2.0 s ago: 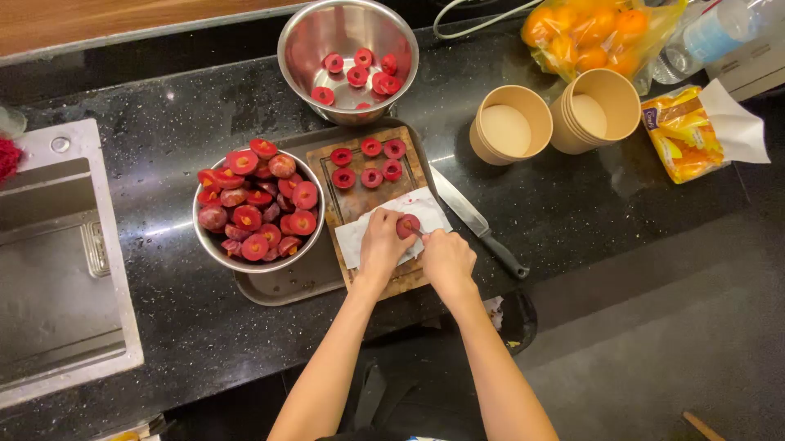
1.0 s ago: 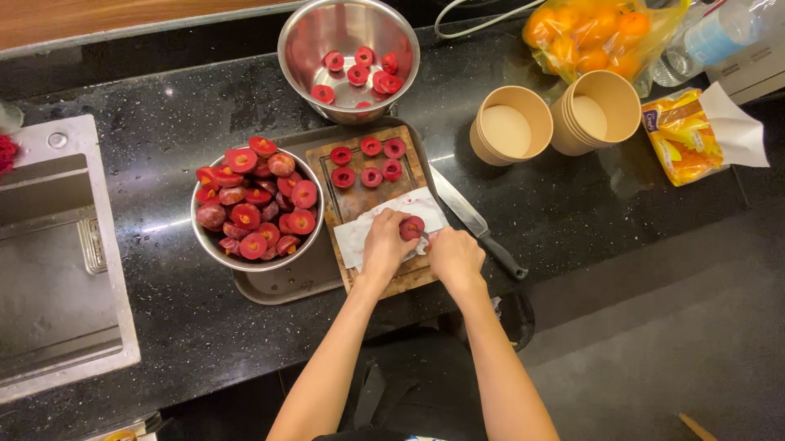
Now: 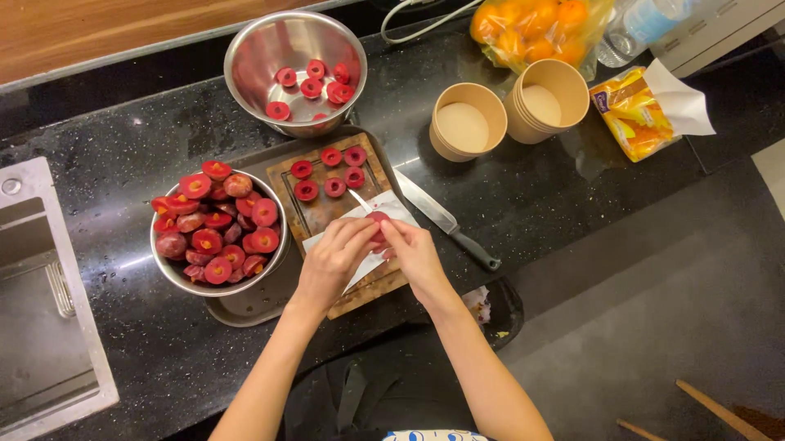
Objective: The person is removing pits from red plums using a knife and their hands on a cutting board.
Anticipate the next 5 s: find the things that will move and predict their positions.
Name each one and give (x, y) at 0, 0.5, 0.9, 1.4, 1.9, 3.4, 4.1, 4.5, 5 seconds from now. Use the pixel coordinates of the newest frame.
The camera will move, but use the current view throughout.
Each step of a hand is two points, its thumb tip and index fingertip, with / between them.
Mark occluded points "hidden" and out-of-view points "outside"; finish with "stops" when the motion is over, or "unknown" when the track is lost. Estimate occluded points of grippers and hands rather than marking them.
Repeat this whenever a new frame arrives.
red plum half: (378, 220) (402, 212) (433, 205) (490, 218) (535, 241) (426, 207) (371, 172) stops
red-handled paring knife: (367, 208) (367, 208) (367, 208) (367, 208) (367, 208) (367, 208) (371, 224) (372, 230) (408, 240)
left hand: (375, 245)/(372, 224) (398, 223)/(393, 214) (418, 209)/(426, 212) (476, 225)/(476, 215) (517, 242)/(522, 235) (386, 255)/(379, 244) (290, 243)/(256, 231) (282, 218)/(247, 217) (378, 248)/(366, 224)
right hand: (383, 225)/(367, 226) (409, 218)/(391, 214) (432, 222)/(445, 191) (489, 237)/(511, 204) (545, 255)/(568, 236) (430, 197)/(428, 194) (388, 226)/(401, 227) (387, 242)/(396, 234) (419, 250)/(421, 249)

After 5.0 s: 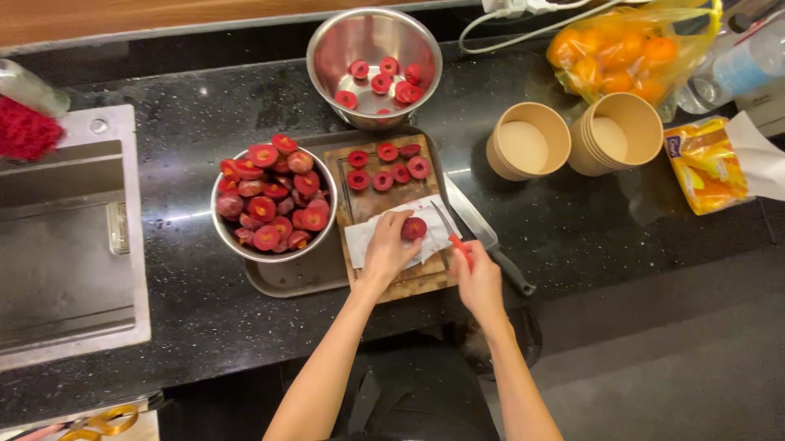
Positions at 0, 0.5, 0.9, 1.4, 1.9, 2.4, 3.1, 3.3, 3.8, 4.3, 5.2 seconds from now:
red plum half: (413, 228) (422, 226) (423, 226) (423, 225) (422, 226) (424, 225) (423, 224) (422, 226) (427, 227) stops
left hand: (418, 240)/(411, 214) (430, 238)/(421, 212) (430, 239)/(421, 213) (430, 237)/(418, 212) (420, 240)/(424, 207) (428, 238)/(424, 214) (432, 238)/(415, 219) (419, 241)/(426, 206) (431, 238)/(429, 215) stops
right hand: (458, 250)/(459, 250) (452, 253)/(458, 251) (449, 252)/(457, 244) (443, 241)/(448, 248) (442, 238)/(450, 247) (444, 241)/(447, 249) (444, 238)/(448, 248) (439, 240)/(449, 248) (448, 244)/(447, 249) stops

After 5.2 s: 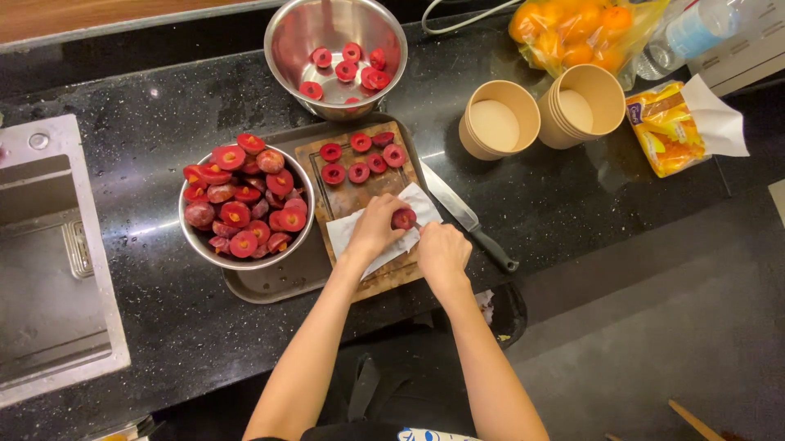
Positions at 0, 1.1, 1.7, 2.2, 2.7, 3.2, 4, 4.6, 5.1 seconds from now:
red-handled paring knife: (418, 228) (417, 227) (420, 228) (423, 225) (424, 225) (425, 229) (423, 227) (423, 228) (422, 210)
left hand: (402, 233)/(405, 209) (410, 231)/(398, 208) (413, 228)/(397, 208) (406, 234)/(412, 211) (414, 231)/(405, 206) (414, 235)/(406, 209) (419, 230)/(404, 205) (417, 231)/(404, 206) (405, 230)/(385, 207)
right hand: (423, 228)/(430, 238) (420, 230)/(430, 238) (422, 232)/(430, 241) (427, 227)/(434, 235) (428, 227)/(433, 236) (428, 230)/(437, 240) (434, 233)/(435, 238) (426, 227)/(432, 236) (422, 220)/(428, 209)

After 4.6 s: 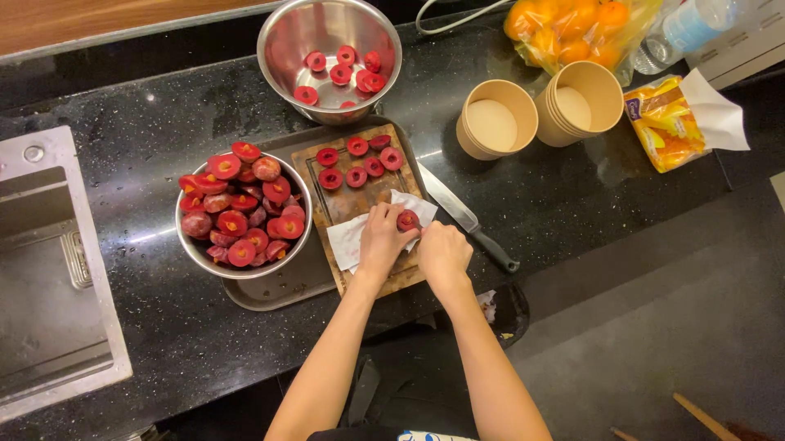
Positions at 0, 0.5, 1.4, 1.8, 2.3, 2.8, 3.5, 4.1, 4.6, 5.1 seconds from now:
red plum half: (407, 220) (388, 222) (434, 225) (419, 214) (391, 216) (397, 228) (522, 230) (619, 300) (465, 231) (365, 151)
red-handled paring knife: (422, 230) (420, 212) (401, 268) stops
left hand: (416, 233)/(403, 208) (404, 233)/(383, 211) (432, 236)/(432, 213) (408, 228)/(413, 200) (377, 231)/(379, 215) (370, 224)/(386, 205) (387, 204)/(392, 199) (530, 310)/(530, 303) (439, 289)/(430, 272) (230, 257)/(222, 242)
right hand: (425, 229)/(432, 238) (421, 222)/(427, 211) (448, 214)/(420, 219) (436, 203)/(411, 191) (400, 199)/(379, 211) (404, 202)/(385, 223) (541, 228)/(525, 212) (644, 300)/(619, 282) (473, 224)/(466, 209) (356, 159)/(364, 151)

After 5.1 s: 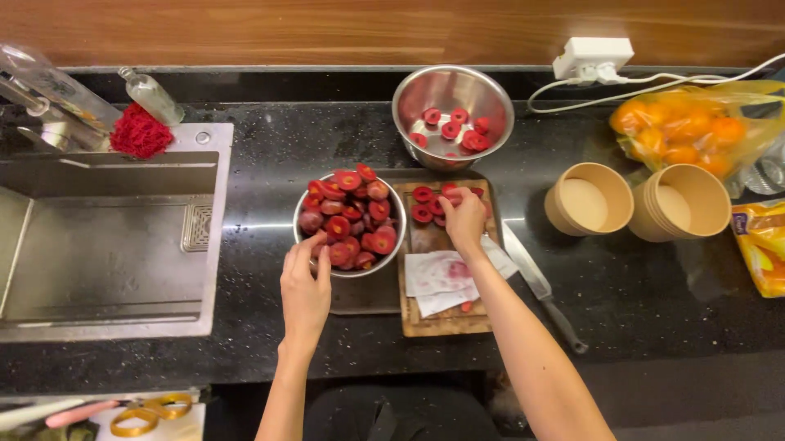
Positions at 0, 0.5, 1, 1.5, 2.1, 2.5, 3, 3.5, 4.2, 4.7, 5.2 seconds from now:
red plum half: hidden hidden (350, 246) (432, 271) (410, 269) (465, 258) stops
red-handled paring knife: (466, 305) (469, 307) (471, 308) (503, 293) (536, 280) (522, 269) (509, 272) (493, 285) (481, 277) stops
stained white paper towel: (456, 274) (456, 274) (456, 274) (456, 274) (451, 276) (467, 274) (472, 259) stops
left hand: (326, 249)/(323, 236) (358, 242)/(335, 218) (369, 240)/(352, 218) (448, 275)/(428, 256) (427, 274)/(412, 273) (467, 248)/(472, 253) (467, 278)/(460, 252) stops
right hand: (440, 198)/(448, 194) (467, 242)/(466, 236) (485, 300)/(491, 295) (505, 319)/(516, 316) (527, 298)/(513, 302) (509, 283)/(494, 279) (504, 280)/(503, 272) (493, 291)/(497, 284) (482, 281)/(484, 285) stops

